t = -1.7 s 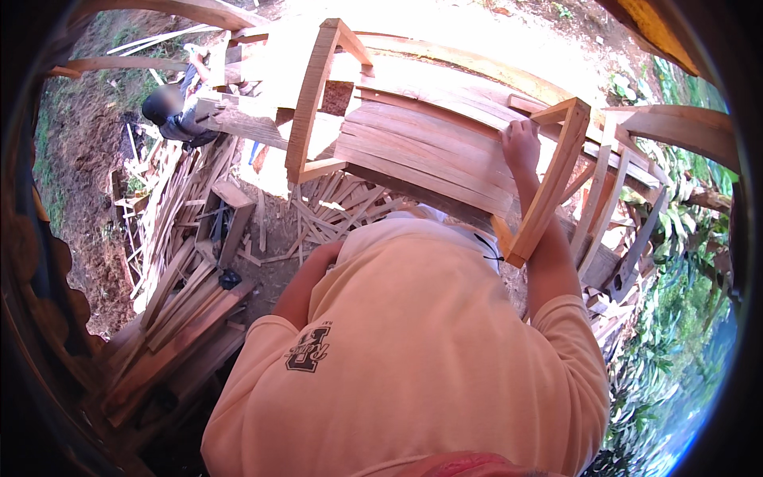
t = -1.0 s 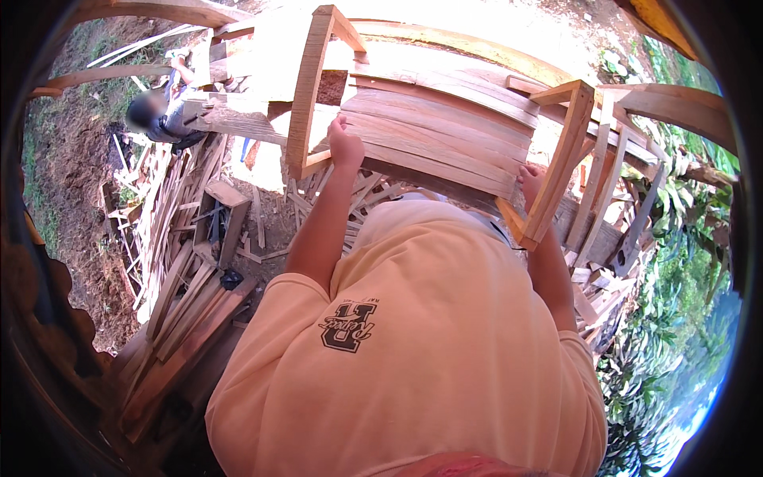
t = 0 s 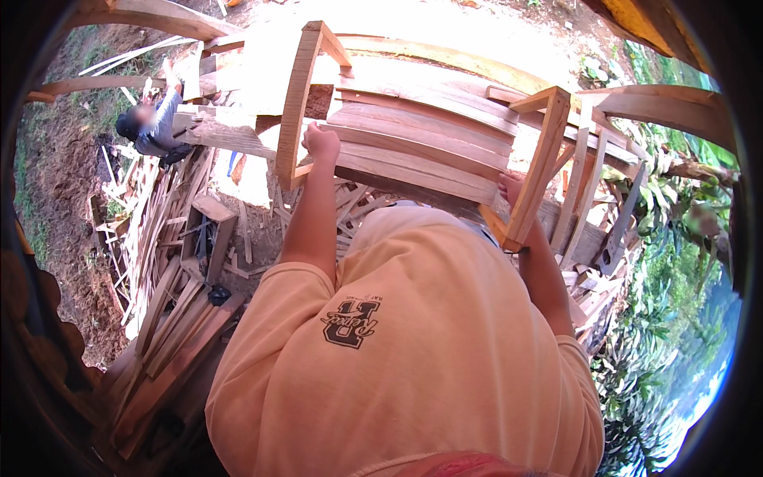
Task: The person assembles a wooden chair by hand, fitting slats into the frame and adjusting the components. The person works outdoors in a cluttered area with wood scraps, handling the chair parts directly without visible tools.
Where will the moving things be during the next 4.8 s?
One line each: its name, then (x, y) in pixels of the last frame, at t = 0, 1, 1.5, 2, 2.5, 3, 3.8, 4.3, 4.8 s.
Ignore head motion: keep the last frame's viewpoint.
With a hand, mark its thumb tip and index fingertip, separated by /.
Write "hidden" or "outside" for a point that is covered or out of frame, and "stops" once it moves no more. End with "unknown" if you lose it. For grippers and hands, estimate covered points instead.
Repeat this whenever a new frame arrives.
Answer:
pale wooden slat: (412, 148) (443, 168) (467, 183) (505, 212) (522, 218) (518, 217) (493, 162) (518, 147) (555, 221)
left hand: (325, 134)/(314, 125) (356, 132)/(342, 122) (367, 132)/(356, 119) (373, 138)/(380, 134) (386, 144)/(388, 139) (398, 137)/(400, 135) (379, 119)/(381, 112) (357, 125)/(361, 120) (349, 115)/(351, 108)
right hand: (502, 175)/(502, 176) (529, 197)/(535, 191) (533, 198)/(537, 194) (556, 200)/(560, 191) (561, 211)/(568, 204) (565, 219)/(574, 215) (559, 214)/(560, 207) (547, 233)/(549, 228) (557, 314)/(560, 309)

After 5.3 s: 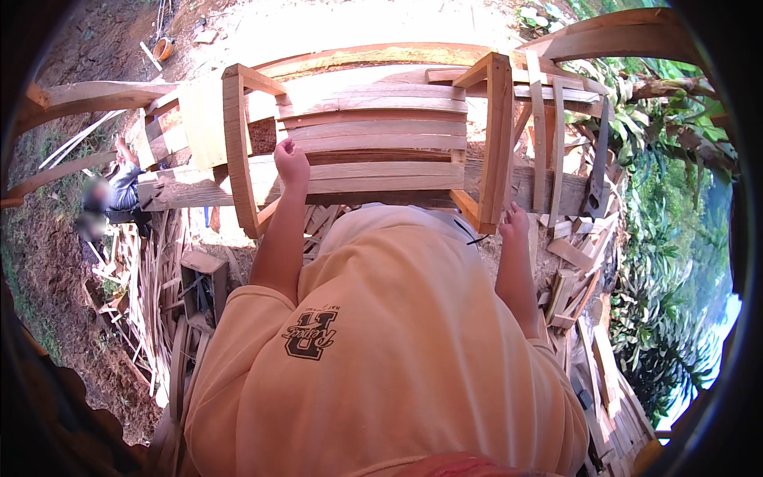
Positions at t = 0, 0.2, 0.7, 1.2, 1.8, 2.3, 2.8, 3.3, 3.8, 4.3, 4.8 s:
pale wooden slat: (374, 128) (374, 128) (374, 128) (374, 128) (374, 128) (374, 128) (374, 128) (376, 130) (376, 142) stops
left hand: (296, 149)/(290, 140) (289, 151)/(275, 141) (282, 148)/(270, 143) (286, 149)/(268, 156) (288, 153)/(271, 157) (289, 156)/(272, 157) (290, 153)/(272, 154) (283, 146)/(277, 144) (284, 155)/(278, 156) (287, 150)/(279, 150) (281, 136)/(275, 129)
right hand: (510, 203)/(512, 202) (507, 180)/(505, 179) (471, 138)/(471, 136) (468, 146)/(468, 148) (466, 156)/(465, 156) (466, 157)/(466, 152) (472, 146)/(471, 142) (465, 140)/(464, 137) (462, 148)/(465, 146) (473, 146)/(481, 140) (462, 128)/(460, 122)

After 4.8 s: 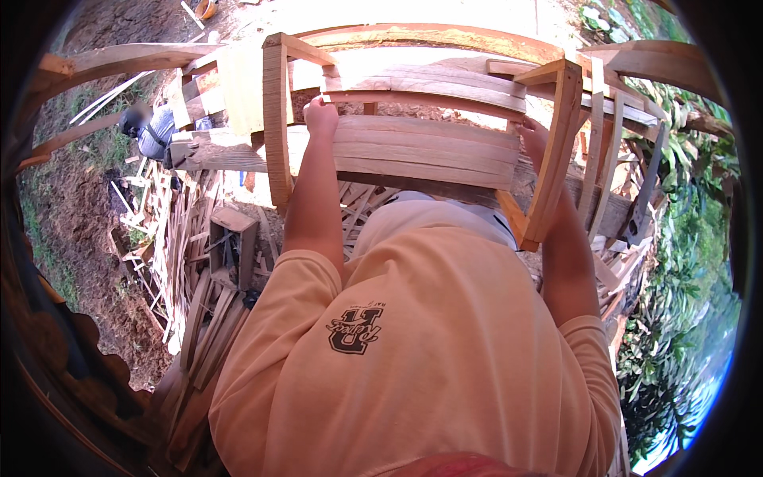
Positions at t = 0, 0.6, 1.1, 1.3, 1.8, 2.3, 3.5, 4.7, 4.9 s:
orange-brown wooden slat: (427, 98) (430, 111) stops
left hand: (326, 106)/(321, 98) (329, 116)/(323, 111) (325, 119)/(327, 113) (322, 120)/(320, 113) (323, 118)/(323, 113) (326, 117)/(323, 114) (324, 102)/(322, 95) stops
right hand: (516, 126)/(515, 118) (518, 137)/(518, 134) (517, 141)/(518, 137) (518, 143)/(520, 138) (514, 142)/(510, 132) (518, 142)/(520, 134) (518, 116)/(523, 109) (524, 126)/(521, 113) (520, 123)/(517, 111)

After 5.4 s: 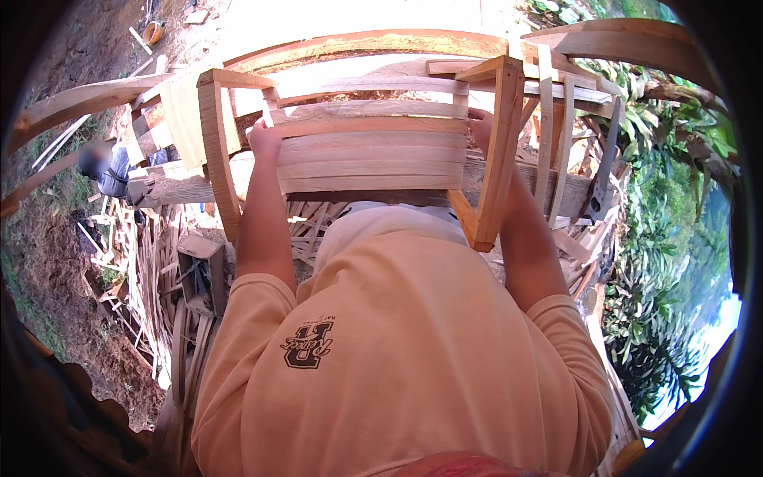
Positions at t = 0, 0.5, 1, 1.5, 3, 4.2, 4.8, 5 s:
left hand: (268, 128)/(263, 121) (268, 125)/(263, 121) (274, 98)/(271, 100) (272, 93)/(258, 103) (278, 105)/(260, 102) stops
right hand: (465, 119)/(460, 110) (468, 113)/(468, 110) (475, 98)/(478, 92) (462, 86)/(465, 86) (464, 91)/(468, 93) (453, 99)/(468, 97) stops

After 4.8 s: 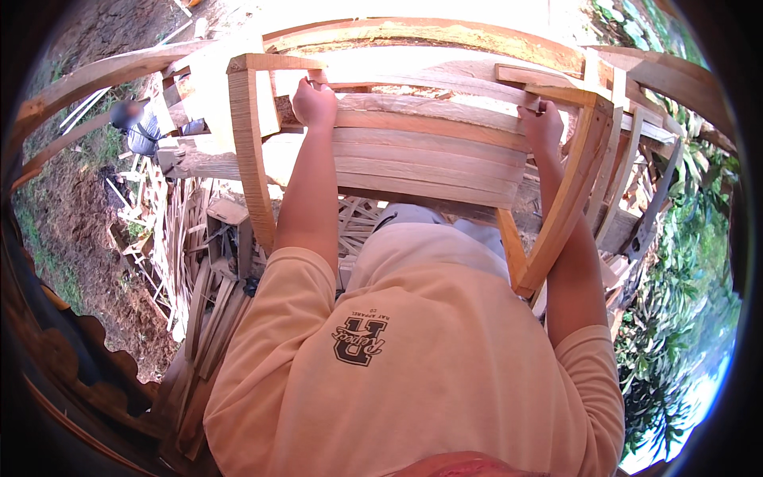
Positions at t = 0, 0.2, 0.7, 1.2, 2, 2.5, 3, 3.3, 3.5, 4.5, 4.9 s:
left hand: (324, 88)/(306, 81) (325, 87)/(307, 80) (313, 100)/(297, 99) (314, 105)/(310, 104) (317, 105)/(312, 101) (327, 100)/(305, 95) (428, 126)/(411, 93) (429, 124)/(408, 91) (426, 121)/(403, 88) (390, 273)/(381, 269) (402, 263)/(395, 263)
right hand: (520, 109)/(535, 109) (520, 108)/(535, 108) (532, 115)/(542, 112) (527, 140)/(529, 130) (525, 139)/(525, 131) (545, 160)/(546, 151) (572, 233)/(573, 225) (573, 241)/(574, 233) (578, 237)/(578, 229) (541, 171)/(559, 161) (580, 228)/(587, 210)

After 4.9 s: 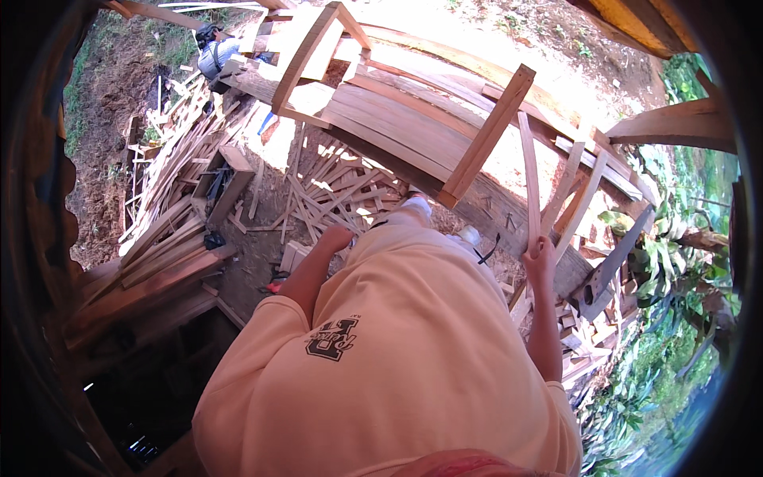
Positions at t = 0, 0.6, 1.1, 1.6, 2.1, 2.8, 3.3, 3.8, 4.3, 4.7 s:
pale wooden slat: (532, 179) (440, 103) (426, 89) (427, 84) (435, 97) (474, 104) stops
left hand: (353, 237)/(347, 238) (367, 166)/(362, 171) (351, 82)/(344, 77) (361, 73)/(346, 74) (357, 70)/(340, 67) (339, 64)/(328, 62) (337, 63)/(326, 58) (331, 64)/(319, 55) (390, 69)/(379, 49) (436, 100)/(447, 88)
right hand: (529, 252)/(540, 236) (497, 168)/(495, 148) (469, 121)/(463, 103) (466, 125)/(467, 107) (491, 144)/(502, 142) (484, 129)/(493, 135) (488, 130)/(492, 133) (486, 132)/(491, 132) (495, 167)/(506, 164) (502, 172)/(505, 169)

